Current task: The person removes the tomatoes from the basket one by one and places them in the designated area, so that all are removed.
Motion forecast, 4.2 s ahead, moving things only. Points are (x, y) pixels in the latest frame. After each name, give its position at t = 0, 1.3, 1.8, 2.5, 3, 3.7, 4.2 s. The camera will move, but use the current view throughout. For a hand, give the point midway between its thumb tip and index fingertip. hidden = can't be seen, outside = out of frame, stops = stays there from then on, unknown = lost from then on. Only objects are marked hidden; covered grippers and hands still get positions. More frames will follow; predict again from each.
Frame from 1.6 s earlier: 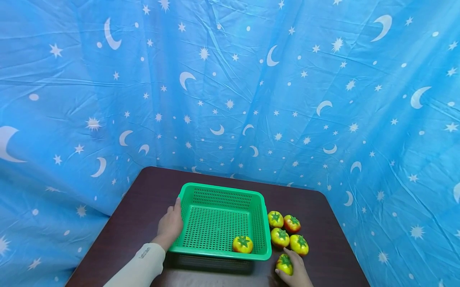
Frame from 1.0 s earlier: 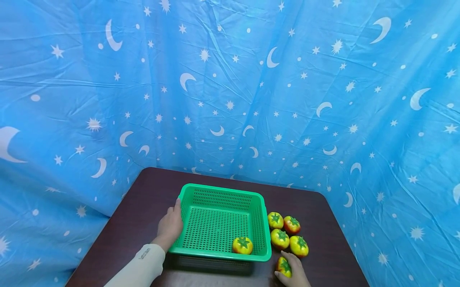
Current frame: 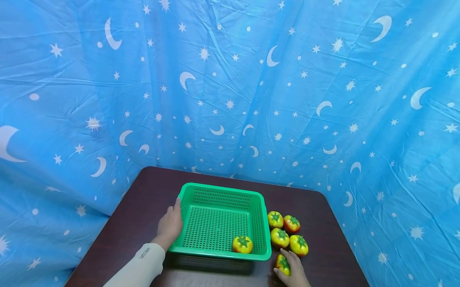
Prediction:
right hand: (272, 261) (244, 210) (227, 215) (219, 223) (220, 237) (227, 247) (226, 246)

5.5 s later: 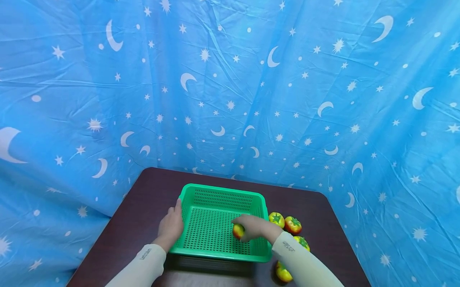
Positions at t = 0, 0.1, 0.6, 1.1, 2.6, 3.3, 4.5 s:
yellow-red tomato with green stem: (240, 230) (242, 228) (255, 220) (272, 222) (313, 259) (314, 270) (306, 267)
right hand: (231, 233) (232, 230) (246, 221) (264, 222) (303, 261) (305, 273) (297, 270)

